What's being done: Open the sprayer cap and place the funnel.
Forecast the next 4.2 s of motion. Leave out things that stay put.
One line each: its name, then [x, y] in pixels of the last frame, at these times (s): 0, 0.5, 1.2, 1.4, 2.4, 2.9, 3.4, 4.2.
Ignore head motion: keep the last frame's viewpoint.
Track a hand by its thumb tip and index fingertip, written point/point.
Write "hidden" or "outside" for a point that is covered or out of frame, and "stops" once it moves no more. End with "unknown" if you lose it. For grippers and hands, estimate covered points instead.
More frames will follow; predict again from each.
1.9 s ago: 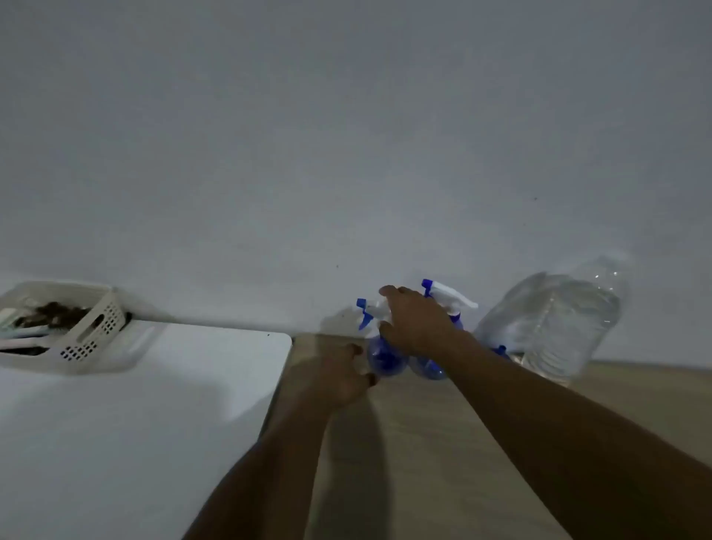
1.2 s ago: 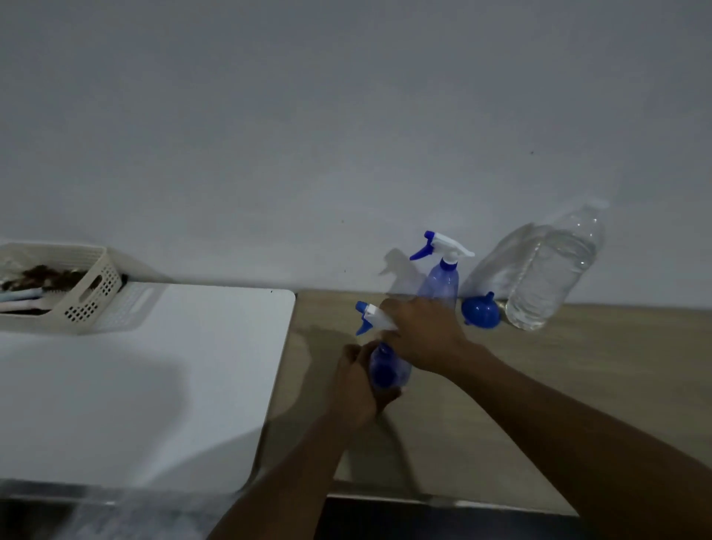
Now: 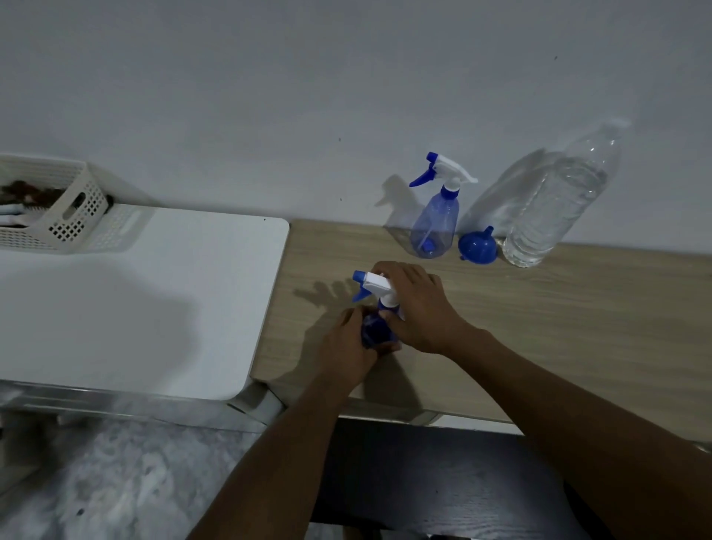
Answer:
round blue spray bottle: [378, 330] [379, 330] [386, 327] [385, 324] [390, 317] stops
white and blue sprayer cap with tube: [376, 286] [376, 288] [387, 275] [442, 202] [435, 344] stops
blue funnel: [478, 246] [478, 246] [478, 246] [478, 246] [478, 246] [462, 258] [474, 256] [400, 266]
left hand: [393, 346]/[371, 313] [398, 345]/[372, 311] [396, 344]/[373, 311] [397, 344]/[374, 311] [402, 337]/[378, 304] stops
right hand: [380, 317]/[377, 277] [380, 310]/[378, 275] [389, 302]/[386, 267] [434, 238]/[441, 215] [457, 287]/[463, 259] [464, 272]/[470, 241] [457, 254]/[473, 227] [395, 290]/[423, 273]

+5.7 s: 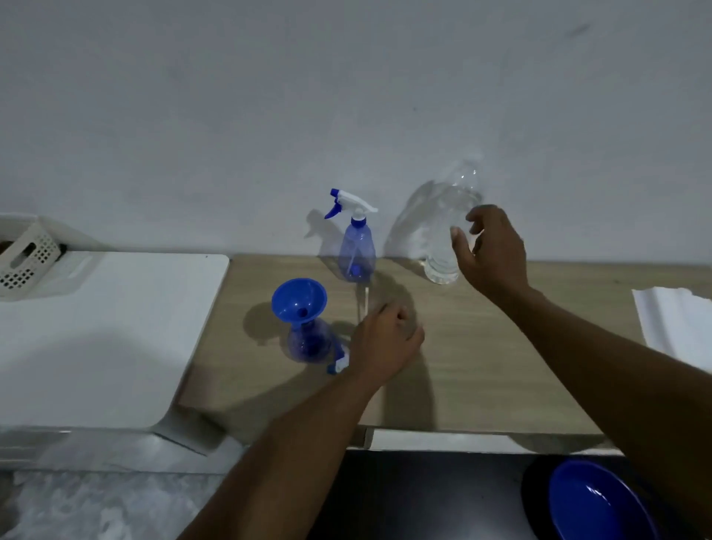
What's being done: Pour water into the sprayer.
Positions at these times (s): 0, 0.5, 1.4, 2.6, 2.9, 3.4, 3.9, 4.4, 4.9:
large clear water bottle: [453, 225] [459, 224] [429, 283] [424, 286] [424, 286] [417, 277] [426, 285] [412, 282] [399, 308]
white bottle cap: [472, 163] [468, 164] [449, 220] [476, 197] [473, 336] [458, 359] stops
left hand: [423, 325]/[407, 324] [483, 249]/[440, 217] [457, 302]/[417, 269] [445, 309]/[416, 270] [445, 309]/[414, 269] [441, 302]/[411, 261] [424, 234]/[410, 254] [255, 248]/[252, 250] [316, 370]/[304, 333]
right hand: [456, 230]/[470, 220] [455, 173]/[470, 162] [420, 226]/[447, 219] [468, 211]/[467, 194] [469, 344]/[474, 332] [429, 346]/[442, 290] [402, 295]/[433, 263] [394, 291]/[415, 253] [377, 322]/[387, 272]

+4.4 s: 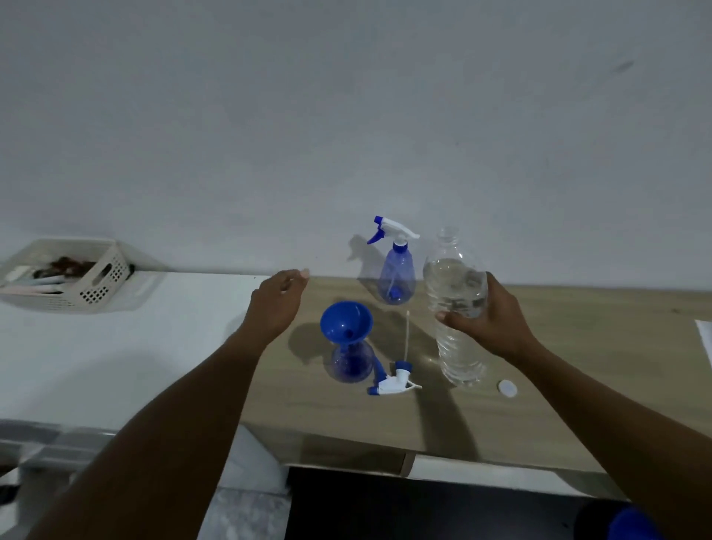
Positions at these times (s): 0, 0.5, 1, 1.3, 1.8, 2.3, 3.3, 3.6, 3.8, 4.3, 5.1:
large clear water bottle: [456, 307] [443, 333] [445, 338] [448, 342] [452, 339] [459, 337] [461, 336] [463, 335] [464, 335] [447, 334] [454, 320]
left hand: [307, 272]/[302, 274] [360, 391]/[349, 354] [361, 379]/[352, 351] [361, 380]/[352, 348] [360, 380]/[348, 346] [360, 380]/[348, 345] [360, 379]/[347, 346] [361, 380]/[348, 346] [361, 380]/[348, 347] [360, 381]/[350, 349] [361, 398]/[338, 376]
right hand: [439, 316]/[459, 279] [422, 346]/[431, 297] [426, 356]/[425, 300] [426, 357]/[420, 303] [430, 350]/[423, 302] [435, 349]/[426, 301] [437, 347]/[427, 300] [439, 346]/[430, 300] [439, 346]/[430, 300] [426, 349]/[434, 299] [426, 339]/[470, 295]

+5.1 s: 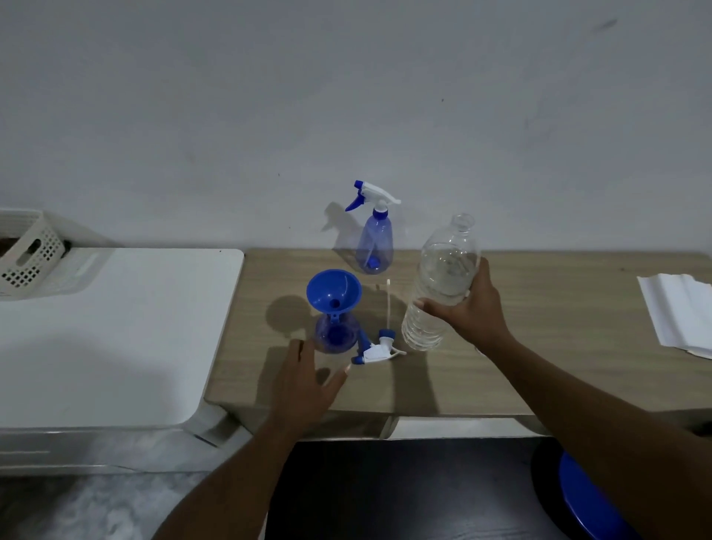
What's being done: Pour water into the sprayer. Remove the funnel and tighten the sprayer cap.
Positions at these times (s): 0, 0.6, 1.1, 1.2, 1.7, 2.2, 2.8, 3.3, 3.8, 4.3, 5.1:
round blue spray bottle: [336, 332] [336, 332] [336, 332] [336, 332] [336, 332] [336, 332] [336, 332] [336, 332] [336, 332] [336, 328] [298, 325]
blue funnel: [334, 292] [334, 292] [334, 292] [334, 292] [334, 292] [334, 292] [334, 292] [334, 292] [334, 292] [322, 288] [313, 271]
large clear water bottle: [442, 285] [445, 275] [440, 281] [440, 282] [440, 283] [447, 286] [458, 284] [471, 280] [453, 285] stops
white bottle cap: [483, 348] [483, 348] [488, 347] [498, 302] [461, 215] [472, 221] [471, 222] [482, 226] stops
left hand: [351, 368]/[324, 348] [467, 328]/[428, 287] [457, 326]/[423, 285] [454, 326]/[421, 287] [460, 322]/[424, 287] [461, 327]/[428, 289] [466, 329]/[432, 291] [462, 344]/[425, 310] [382, 348]/[365, 370] [351, 340]/[316, 305] [305, 344]/[291, 317]
right hand: [418, 304]/[458, 259] [468, 274]/[465, 268] [489, 349]/[479, 337] [489, 306]/[487, 296] [457, 219]/[448, 206] [452, 230]/[478, 220] [447, 239]/[477, 226] [456, 275]/[464, 232] [480, 172]/[494, 162] [311, 311]/[329, 272] [323, 297]/[348, 277]

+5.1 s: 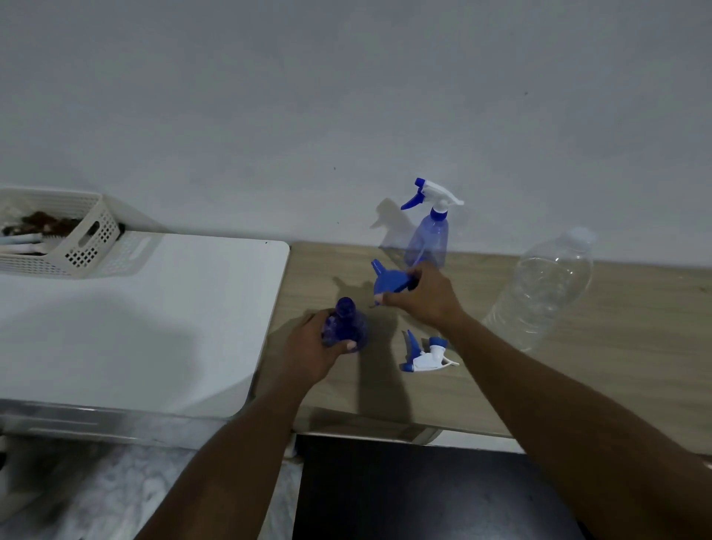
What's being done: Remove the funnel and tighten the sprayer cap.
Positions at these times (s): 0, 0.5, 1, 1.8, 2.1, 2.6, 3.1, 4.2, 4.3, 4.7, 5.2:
round blue spray bottle: [346, 326] [331, 333] [350, 338] [387, 347] [391, 350] [390, 352] [384, 354] [386, 356] [387, 357] [386, 358] [421, 402]
white and blue sprayer cap with tube: [429, 357] [429, 357] [423, 360] [421, 248] [411, 244] [387, 312] [382, 310] [383, 309] [383, 309] [384, 308] [411, 315]
blue funnel: [390, 281] [378, 328] [406, 324] stops
left hand: [354, 348]/[340, 317] [342, 352]/[324, 320] [358, 357]/[342, 323] [393, 363]/[377, 329] [400, 364]/[383, 328] [396, 366]/[382, 329] [381, 365]/[373, 332] [388, 370]/[379, 338] [386, 369]/[377, 339] [388, 368]/[378, 343] [415, 400]/[407, 364]
right hand: [378, 301]/[404, 280] [386, 348]/[401, 316] [407, 371]/[420, 350] [417, 277]/[419, 268] [408, 270]/[410, 259] [398, 328]/[390, 311] [379, 325]/[391, 309] [382, 334]/[387, 306] [371, 334]/[390, 305] [378, 332]/[389, 304] [387, 317]/[388, 315]

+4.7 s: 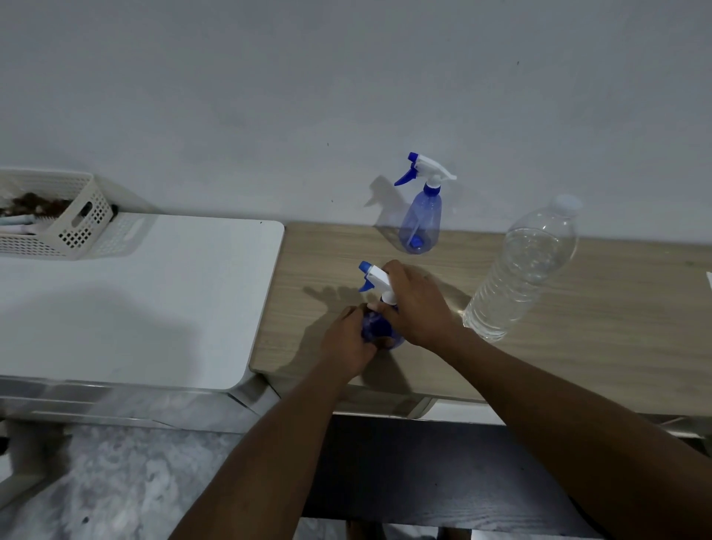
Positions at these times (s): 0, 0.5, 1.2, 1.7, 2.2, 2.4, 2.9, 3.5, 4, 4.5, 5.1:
round blue spray bottle: [380, 328] [414, 364] [459, 379] [455, 382] [366, 290] [344, 245] [348, 225] stops
white and blue sprayer cap with tube: [378, 279] [404, 284] [417, 299] [395, 308] [342, 227] [340, 189] [342, 180] [345, 186] stops
tall blue spray bottle: [422, 213] [422, 213] [422, 213] [422, 213] [422, 213] [422, 213] [422, 213] [419, 207] [421, 208] [377, 261] [371, 307]
left hand: [383, 341]/[372, 317] [408, 368]/[401, 336] [327, 315]/[319, 315] [323, 315]/[314, 313] [312, 291]/[303, 290] [313, 272]/[306, 268] [323, 242]/[325, 244] [345, 229]/[344, 229] [373, 241]/[368, 233] [389, 288]/[381, 264] [377, 329]/[366, 309]
right hand: [372, 304]/[383, 277] [381, 288]/[382, 286] [400, 313]/[401, 321] [382, 321]/[390, 330] [336, 242]/[349, 243] [340, 206]/[357, 205] [351, 193]/[354, 184] [396, 136]/[416, 136] [429, 183]/[428, 165] [380, 227]/[373, 209] [366, 293]/[361, 260]

